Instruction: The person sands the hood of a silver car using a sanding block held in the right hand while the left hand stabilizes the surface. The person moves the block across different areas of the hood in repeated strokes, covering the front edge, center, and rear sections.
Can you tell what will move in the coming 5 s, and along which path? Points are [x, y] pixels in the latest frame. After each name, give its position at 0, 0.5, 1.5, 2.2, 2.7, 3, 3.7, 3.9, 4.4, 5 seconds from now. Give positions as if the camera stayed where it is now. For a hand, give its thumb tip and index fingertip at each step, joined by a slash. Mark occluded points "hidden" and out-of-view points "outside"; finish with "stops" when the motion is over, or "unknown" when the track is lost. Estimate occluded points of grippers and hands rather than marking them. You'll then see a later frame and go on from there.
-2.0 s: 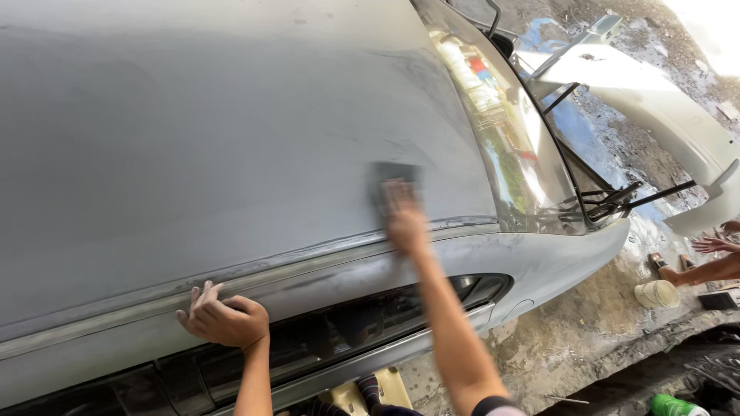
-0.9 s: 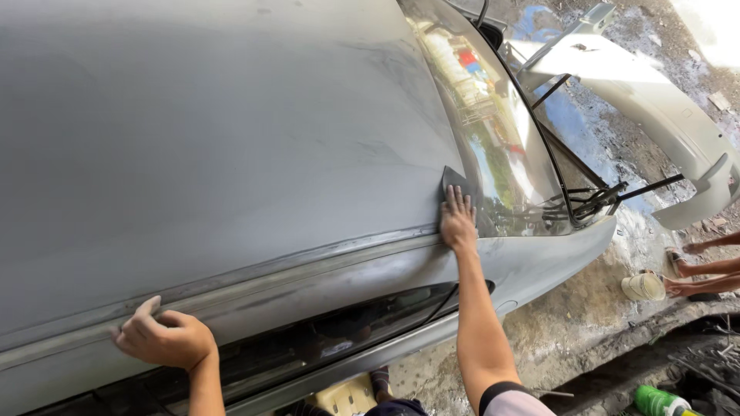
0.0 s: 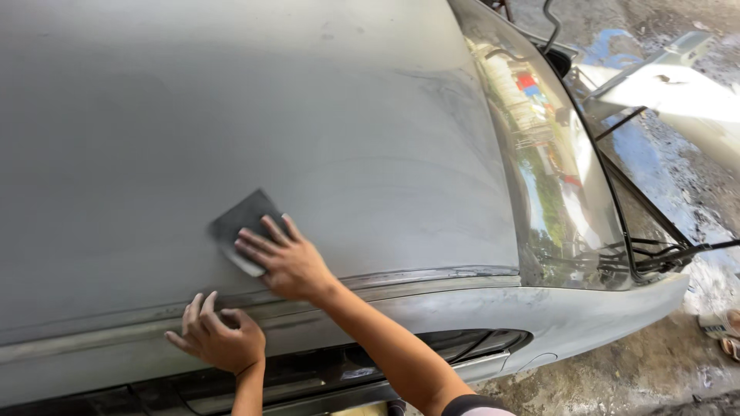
dark gray sandpaper sheet: [249, 231] [341, 165] [490, 145] [475, 131] [482, 118] [280, 153] [286, 141] [468, 98] [415, 105] [347, 167]
left hand: [222, 311]/[213, 297] [231, 305]/[230, 279] [311, 281]/[318, 253] [321, 275]/[326, 246] [316, 278]/[324, 251] [316, 271]/[321, 249] [322, 270]/[328, 244] [322, 276]/[327, 248] [320, 272]/[327, 245] [313, 272]/[320, 246]
right hand: [295, 254]/[274, 230] [353, 208]/[345, 187] [470, 140]/[476, 122] [445, 129]/[451, 110] [459, 121]/[457, 105] [313, 176]/[294, 156] [317, 167]/[298, 146] [450, 105]/[450, 82] [422, 132]/[417, 118] [372, 199]/[357, 171]

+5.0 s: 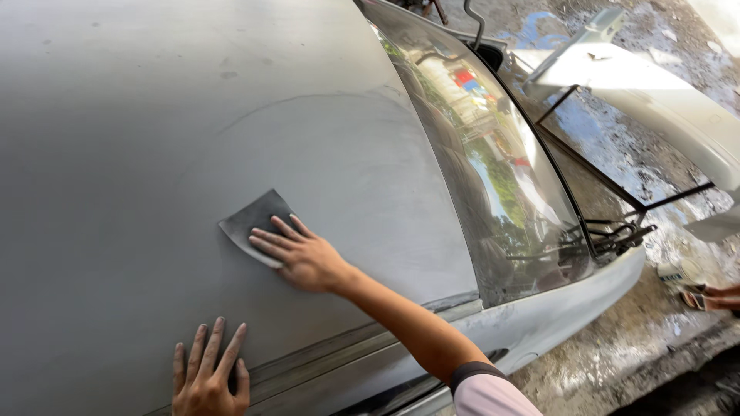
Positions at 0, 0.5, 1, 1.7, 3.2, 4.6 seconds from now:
dark gray sandpaper sheet: [260, 226] [284, 213] [407, 187] [370, 179] [362, 151] [388, 163]
left hand: [237, 360]/[241, 328] [231, 363]/[236, 329] [232, 364]/[239, 330] [323, 345]/[329, 310] [316, 347]/[328, 312] [312, 348]/[325, 313]
right hand: [298, 256]/[273, 229] [315, 247]/[298, 217] [409, 202]/[402, 179] [381, 204]/[378, 176] [389, 179]/[377, 151] [402, 192]/[394, 163]

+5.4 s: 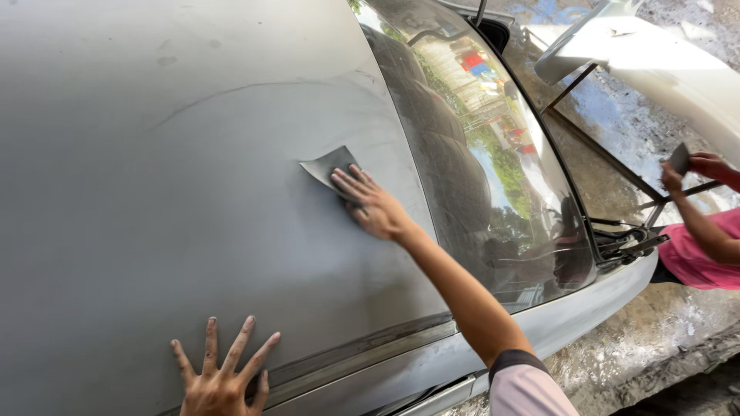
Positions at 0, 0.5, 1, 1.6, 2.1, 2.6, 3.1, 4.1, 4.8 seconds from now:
dark gray sandpaper sheet: [332, 171] [348, 137] [366, 110] [302, 116] [355, 91] [371, 100] [325, 120] [372, 118] [394, 136]
left hand: [260, 375]/[274, 340] [263, 371]/[275, 338] [268, 372]/[280, 333] [274, 371]/[280, 331] [276, 370]/[280, 332] [275, 367]/[280, 328] [271, 364]/[279, 326] [269, 364]/[276, 330] [265, 368]/[274, 332]
right hand: [370, 198]/[355, 165] [352, 166]/[346, 137] [355, 140]/[353, 111] [336, 135]/[325, 113] [357, 120]/[348, 94] [368, 127]/[363, 105] [357, 143]/[344, 112] [364, 158]/[354, 125] [384, 176]/[381, 147]

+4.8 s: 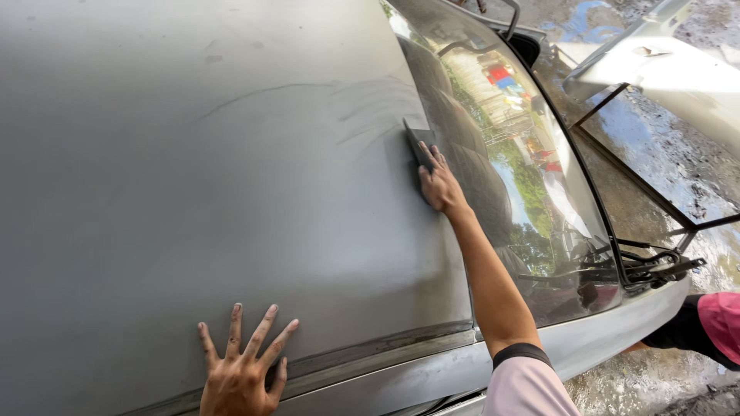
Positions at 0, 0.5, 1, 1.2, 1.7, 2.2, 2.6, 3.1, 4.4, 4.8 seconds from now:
dark gray sandpaper sheet: [421, 142] [400, 160] [364, 222] [429, 188] [382, 228] [383, 232] [392, 251] [443, 246] [410, 300] [434, 273]
right hand: [409, 181]/[407, 152] [402, 194]/[396, 167] [407, 244]/[395, 208] [413, 228]/[417, 197] [406, 264]/[399, 226] [409, 270]/[401, 231] [413, 292]/[406, 254] [430, 289]/[433, 254] [425, 338]/[425, 299] [423, 320]/[421, 286]

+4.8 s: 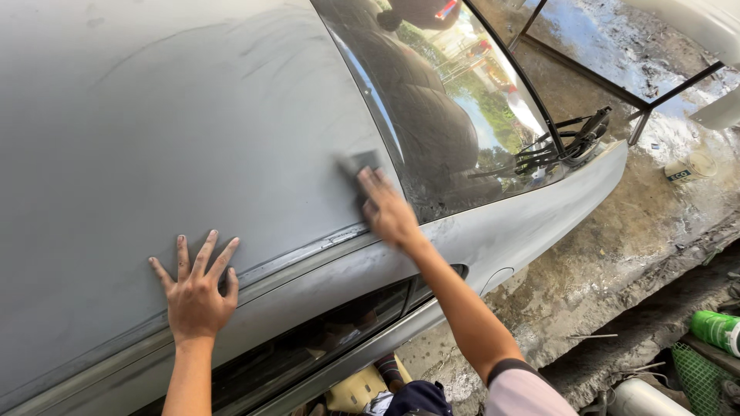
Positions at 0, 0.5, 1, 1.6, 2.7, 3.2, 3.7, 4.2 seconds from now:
dark gray sandpaper sheet: [361, 170] [347, 168] [328, 176] [330, 141] [338, 116] [284, 153] [333, 91] [316, 83]
right hand: [360, 213]/[352, 185] [354, 210]/[349, 176] [358, 202]/[343, 169] [345, 175]/[335, 143] [343, 158]/[333, 127] [330, 179]/[306, 144] [332, 126]/[331, 98] [323, 117]/[315, 87]

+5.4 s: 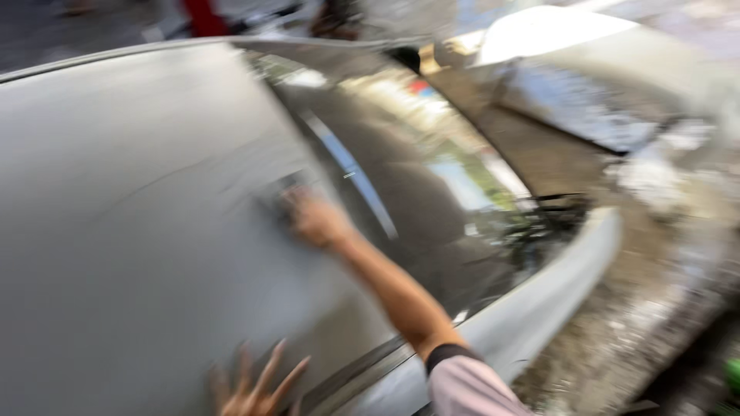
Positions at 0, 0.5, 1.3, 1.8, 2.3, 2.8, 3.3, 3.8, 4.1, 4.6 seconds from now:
dark gray sandpaper sheet: [286, 198] [235, 223] [232, 197] [283, 152] [269, 185] [232, 192] [276, 128] [235, 133] [266, 116] [231, 157]
right hand: [299, 243]/[293, 231] [270, 237]/[250, 201] [278, 212]/[255, 185] [285, 192]/[274, 164] [299, 212]/[282, 184] [275, 215]/[253, 185] [267, 161]/[264, 135] [248, 156]/[238, 129] [262, 148]/[256, 130] [263, 174]/[254, 144]

